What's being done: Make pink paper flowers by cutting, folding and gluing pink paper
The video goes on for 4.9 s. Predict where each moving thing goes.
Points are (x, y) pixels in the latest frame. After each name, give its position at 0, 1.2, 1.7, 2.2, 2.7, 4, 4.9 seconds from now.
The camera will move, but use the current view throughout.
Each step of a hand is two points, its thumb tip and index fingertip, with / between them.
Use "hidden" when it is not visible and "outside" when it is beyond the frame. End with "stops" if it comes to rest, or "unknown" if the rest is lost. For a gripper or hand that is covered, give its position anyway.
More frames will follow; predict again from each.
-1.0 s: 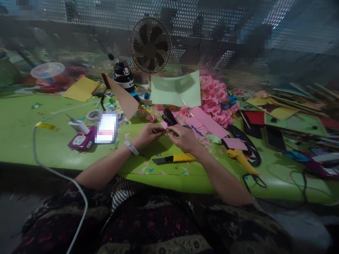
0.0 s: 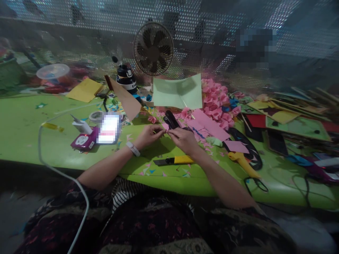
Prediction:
pink paper petal piece: hidden hidden hidden hidden hidden (157, 123) (167, 125)
thin green stem stick: (166, 131) (167, 132) (168, 131) (167, 132) (165, 134) (188, 109) (170, 124)
left hand: (166, 131)/(165, 135) (165, 135)/(167, 134) (165, 135)/(168, 135) (165, 136)/(169, 135) (163, 133)/(158, 138) (152, 124)/(153, 123) (160, 126)/(163, 123)
right hand: (170, 134)/(166, 132) (170, 133)/(166, 133) (172, 134)/(168, 131) (170, 134)/(167, 133) (168, 136)/(165, 136) (196, 126)/(195, 129) (173, 128)/(169, 126)

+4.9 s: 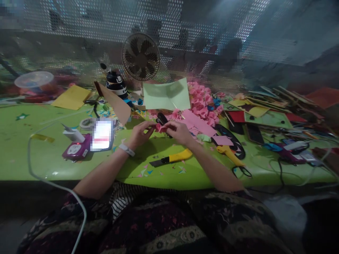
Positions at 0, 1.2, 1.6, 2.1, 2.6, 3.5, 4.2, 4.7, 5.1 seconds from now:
small pink paper square: (223, 140) (223, 140) (223, 140) (223, 140) hidden hidden (222, 141) (220, 140) (202, 121)
pink paper petal piece: (160, 127) (162, 127) (158, 129) (152, 122) (155, 125) (148, 117) (152, 119) stops
thin green stem stick: (163, 126) (168, 128) (164, 131) (179, 112) (174, 105) stops
left hand: (153, 128)/(157, 125) (162, 131)/(159, 129) (160, 130)/(156, 127) (153, 126)/(150, 124) (155, 128)/(151, 126) (149, 119)/(143, 119) (151, 121)/(146, 120) stops
right hand: (166, 129)/(163, 128) (163, 128)/(166, 133) (161, 135)/(161, 137) (186, 121)/(184, 123) (201, 129)/(201, 132) (208, 131)/(206, 131) (225, 145)/(229, 144) (226, 138)/(233, 148) (207, 118)/(210, 124)

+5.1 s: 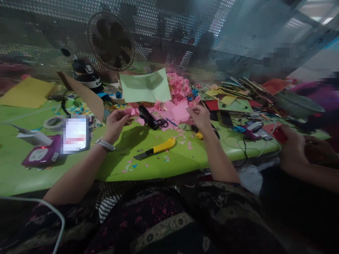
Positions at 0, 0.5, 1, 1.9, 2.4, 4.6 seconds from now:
yellow hot glue gun: (200, 135) (200, 135) (204, 134) (221, 125) (153, 107) (151, 116)
small pink paper square: (181, 111) (132, 134) stops
pink paper petal piece: (133, 112) (127, 109) (131, 110) (132, 112) (133, 113) (137, 116)
left hand: (131, 115)/(126, 115) (124, 111)/(120, 111) (129, 113)/(124, 113) (131, 114)/(126, 115) (134, 115)/(130, 117) (138, 117)/(136, 119)
right hand: (186, 108)/(189, 113) (151, 124)/(153, 125) (204, 138)/(207, 136) (214, 128)/(214, 127) (159, 116)/(162, 122) (147, 125)/(152, 128)

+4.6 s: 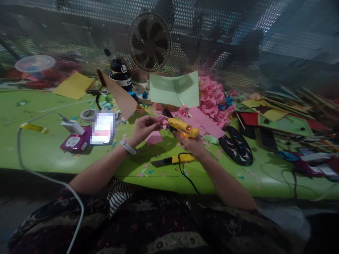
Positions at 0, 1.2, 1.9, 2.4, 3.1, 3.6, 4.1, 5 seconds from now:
yellow hot glue gun: (183, 128) (181, 129) (233, 144) (235, 148) (238, 152) stops
pink paper petal piece: (162, 121) (160, 121) (160, 117) (157, 116) (155, 114) (155, 115) (157, 123) (166, 128)
left hand: (163, 122)/(159, 123) (163, 123)/(159, 123) (160, 121)/(155, 121) (156, 118)/(152, 118) (155, 115)/(150, 116) (155, 117)/(151, 117) (152, 121)/(149, 123) (168, 134)/(168, 126)
right hand: (171, 132)/(175, 136) (170, 135)/(171, 132) (222, 150)/(230, 148) unknown

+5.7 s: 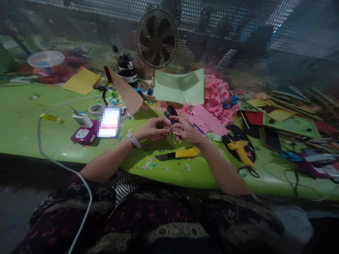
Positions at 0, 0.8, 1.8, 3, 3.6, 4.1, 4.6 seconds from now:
thin blue pen tool: (199, 129) hidden (199, 125) (185, 123) (187, 123) (227, 117) (212, 134)
left hand: (171, 132)/(170, 128) (169, 126)/(169, 123) (171, 126)/(168, 126) (170, 125)/(170, 118) (173, 127)/(171, 130) stops
right hand: (171, 129)/(169, 120) (174, 123)/(172, 117) (196, 126)/(197, 124) (172, 128)/(176, 129) (173, 123)/(174, 126) (214, 119)/(212, 119) (209, 137)/(207, 136)

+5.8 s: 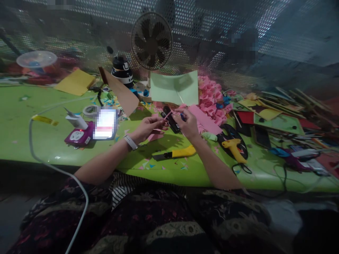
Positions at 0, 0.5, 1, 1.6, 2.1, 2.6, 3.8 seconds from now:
thin blue pen tool: (183, 116) (174, 122) (173, 122) (173, 121) (171, 121) (171, 120) (168, 121)
left hand: (165, 122)/(166, 122) (164, 122)/(165, 120) (165, 122)/(165, 121) (165, 121)/(166, 120) (166, 119)/(164, 123) (166, 119)/(164, 121) (163, 116)/(159, 121)
right hand: (173, 115)/(173, 114) (168, 117)/(171, 128) (167, 119)/(170, 131) (167, 120)/(168, 131) (168, 121)/(167, 129) (169, 120)/(165, 127) (166, 123)/(162, 126)

